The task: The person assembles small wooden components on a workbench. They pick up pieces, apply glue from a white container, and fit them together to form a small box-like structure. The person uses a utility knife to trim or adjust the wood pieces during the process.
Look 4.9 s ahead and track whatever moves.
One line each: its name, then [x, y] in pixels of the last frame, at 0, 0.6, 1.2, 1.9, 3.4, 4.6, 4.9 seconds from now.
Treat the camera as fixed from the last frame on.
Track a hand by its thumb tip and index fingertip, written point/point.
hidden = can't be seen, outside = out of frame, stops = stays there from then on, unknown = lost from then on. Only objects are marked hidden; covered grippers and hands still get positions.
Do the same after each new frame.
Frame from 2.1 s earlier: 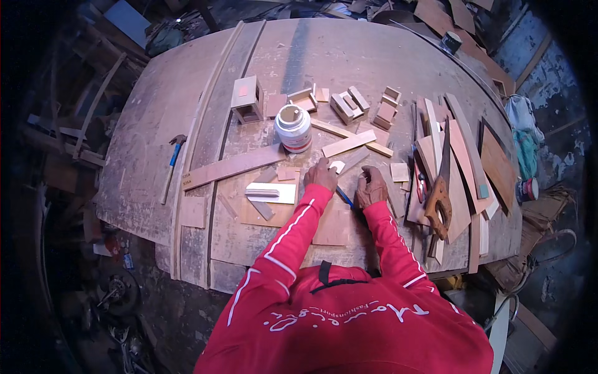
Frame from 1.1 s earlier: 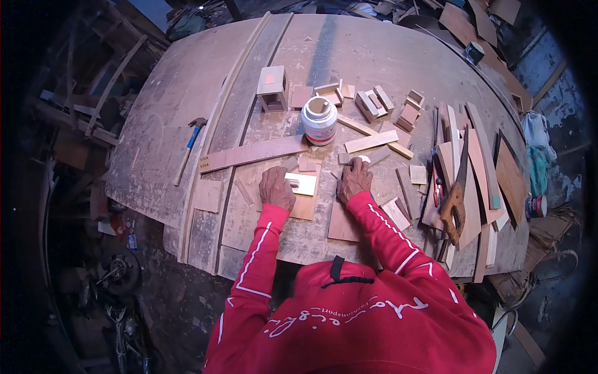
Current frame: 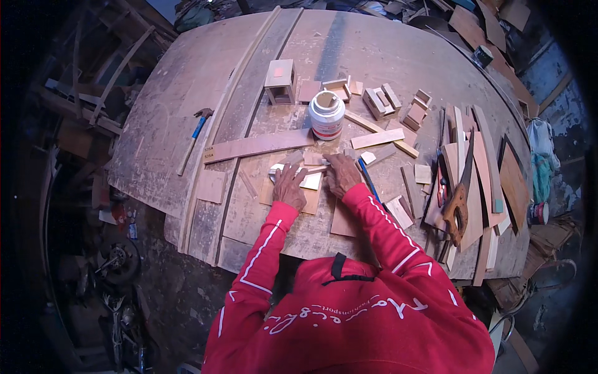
narrow wooden strip: [317, 170] [316, 170] [316, 171] [313, 188] [313, 171] [332, 171] [340, 168]
left hand: [297, 189]/[305, 171] [296, 187]/[304, 170] [297, 185]/[299, 165] [297, 185]/[295, 164] [297, 186]/[301, 167] [272, 172]/[269, 165] [290, 165]/[280, 162]
right hand: [329, 177]/[325, 158] [328, 172]/[324, 162] [328, 175]/[328, 170] [323, 199]/[325, 194] [327, 170]/[324, 166] [334, 181]/[334, 181] [340, 181]/[340, 181]

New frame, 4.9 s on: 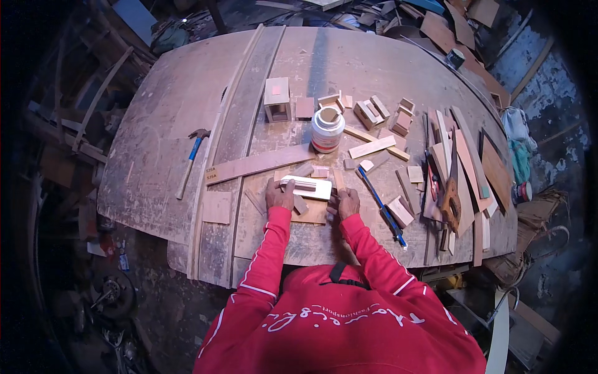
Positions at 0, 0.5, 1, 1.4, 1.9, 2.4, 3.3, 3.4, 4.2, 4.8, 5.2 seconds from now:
white wooden assembly with a ridge and angled wings: [306, 187] [308, 184] [307, 187] [308, 188] [308, 184] [315, 174] [326, 165] [326, 165] [339, 165] [382, 190] [388, 191]
left hand: [293, 179]/[281, 178] [293, 176]/[290, 173] [292, 181]/[287, 177] [293, 184]/[291, 181] [287, 186]/[288, 180] [292, 176]/[295, 170] [304, 168]/[304, 158] [303, 168]/[304, 158] [313, 167]/[315, 159] [362, 186]/[362, 176] [366, 187]/[366, 177]
right hand: [341, 189]/[340, 190] [344, 186]/[342, 185] [336, 192]/[345, 182] [308, 214]/[319, 201] [305, 217]/[316, 208] [313, 203]/[321, 194] [326, 194]/[336, 183] [326, 194]/[337, 183] [335, 196]/[347, 186] [368, 219]/[386, 214] [374, 220]/[392, 215]

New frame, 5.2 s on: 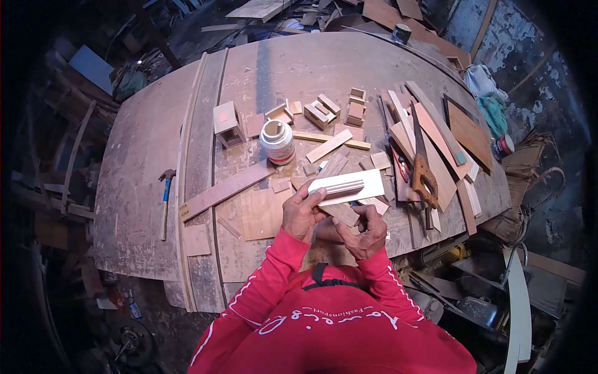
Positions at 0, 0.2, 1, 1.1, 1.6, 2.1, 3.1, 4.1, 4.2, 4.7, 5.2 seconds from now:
white wooden assembly with a ridge and angled wings: [346, 188] [344, 185] [350, 189] [349, 189] [349, 190] [336, 188] [271, 194] [310, 196] [311, 196] stops
narrow wooden strip: hidden hidden hidden hidden hidden hidden [310, 172] [339, 173] [340, 173] [343, 170] [346, 176]
left hand: [320, 190]/[322, 179] [320, 189]/[321, 178] [323, 192]/[324, 179] [322, 193]/[323, 179] [323, 195]/[324, 181] [311, 194]/[311, 182] [239, 207]/[247, 196] [278, 199]/[285, 189] [279, 198]/[286, 188] stops
right hand: [338, 220]/[356, 211] [344, 214]/[355, 208] [342, 207]/[340, 211] [341, 206]/[339, 210] [342, 207]/[340, 208] [348, 209]/[348, 208] [305, 193]/[307, 185] [357, 168]/[344, 162] [358, 168]/[345, 162] [362, 172]/[353, 165] [365, 181]/[357, 171]

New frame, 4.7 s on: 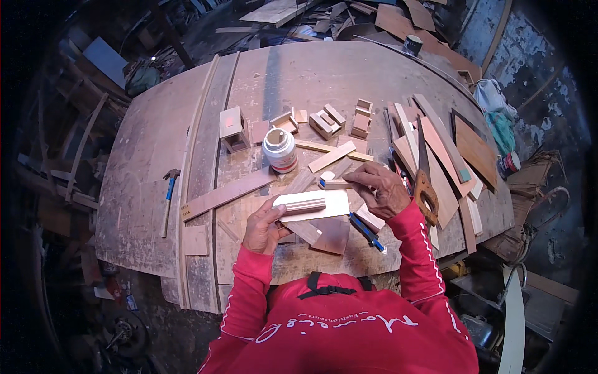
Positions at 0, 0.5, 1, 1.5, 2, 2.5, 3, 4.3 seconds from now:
narrow wooden strip: [338, 184] [340, 191] [344, 194] [344, 197] [343, 196] [341, 196] [341, 196] [330, 185]
left hand: [280, 207]/[287, 196] [280, 207]/[286, 197] [281, 207]/[288, 195] [280, 207]/[288, 196] [282, 209]/[289, 197] [284, 209]/[290, 197] [285, 210]/[291, 198] [268, 209]/[275, 195]
right hand: [359, 186]/[350, 179] [362, 196]/[354, 185] [367, 196]/[357, 188] [365, 197]/[357, 190] [365, 194]/[356, 188] [363, 191]/[351, 185] [362, 191]/[352, 186] [363, 174]/[364, 173]

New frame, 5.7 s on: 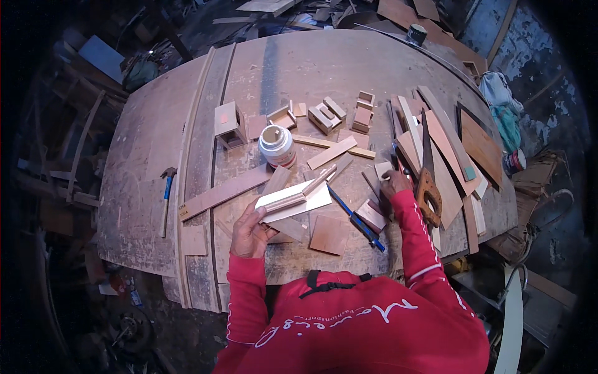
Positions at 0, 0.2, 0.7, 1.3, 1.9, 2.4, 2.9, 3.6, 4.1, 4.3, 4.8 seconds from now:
white wooden assembly with a ridge and angled wings: [293, 201] [295, 202] [303, 203] [327, 215] [325, 213] [319, 206] [319, 206] [320, 207] [319, 206] [318, 207] [291, 206]
narrow wooden strip: [320, 180] [322, 181] [332, 184] [354, 196] [353, 191] [345, 185] [346, 184] [348, 186] [345, 186] [343, 186] [312, 180]
short wooden piece: hidden hidden hidden hidden hidden [384, 185] [367, 200] [354, 205] [379, 193] [381, 197] [379, 177]
left hand: [260, 209]/[267, 194] [262, 208]/[269, 194] [267, 206]/[277, 193] [292, 222]/[299, 206] [293, 220]/[298, 205] [287, 215]/[294, 200] [289, 214]/[293, 200] [295, 215]/[296, 201] [293, 216]/[294, 202] [291, 217]/[293, 203] [260, 220]/[265, 207]
right hand: [386, 182]/[386, 175] [384, 204]/[385, 198] [376, 234]/[383, 221] [383, 193]/[387, 188] [386, 188]/[387, 184] [390, 187]/[391, 182] [376, 203]/[375, 187] [363, 210]/[361, 187] [378, 199]/[377, 194] [382, 201]/[380, 195] [380, 183]/[380, 174]

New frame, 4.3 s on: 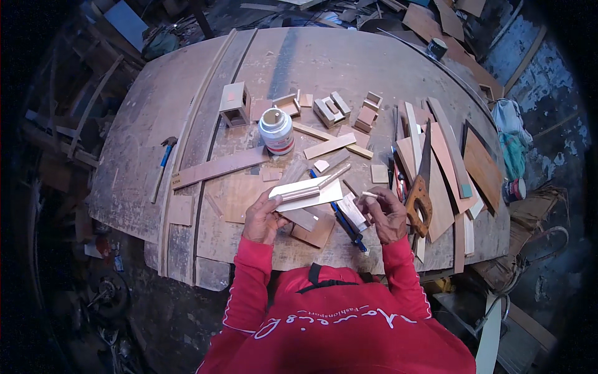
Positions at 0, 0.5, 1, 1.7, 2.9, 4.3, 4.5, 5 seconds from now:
white wooden assembly with a ridge and angled wings: [306, 194] [279, 188] [276, 190] [299, 188] [303, 188] [308, 190] stops
narrow wooden strip: [334, 177] [304, 166] [299, 167] [325, 168] [329, 170] [336, 172] stops
short wooden piece: [370, 194] [373, 178] [374, 178] [374, 178] [374, 178] hidden hidden hidden
small wooden slat: hidden hidden hidden [378, 207] hidden [343, 192] [339, 191] [335, 193]
small pale pink wooden box piece: [353, 211] [353, 211] [351, 208] [339, 186] [334, 195] hidden hidden hidden
left hand: [277, 198]/[282, 185] [246, 196]/[254, 184] [245, 197]/[251, 186] [267, 190]/[274, 180] [271, 191]/[279, 181] [279, 193]/[285, 181] stops
right hand: [370, 199]/[370, 192] [374, 184]/[376, 175] [351, 223]/[359, 203] [341, 205]/[350, 194] [362, 219]/[364, 209] [347, 198]/[350, 189] [344, 199]/[348, 189] [342, 201]/[345, 191]

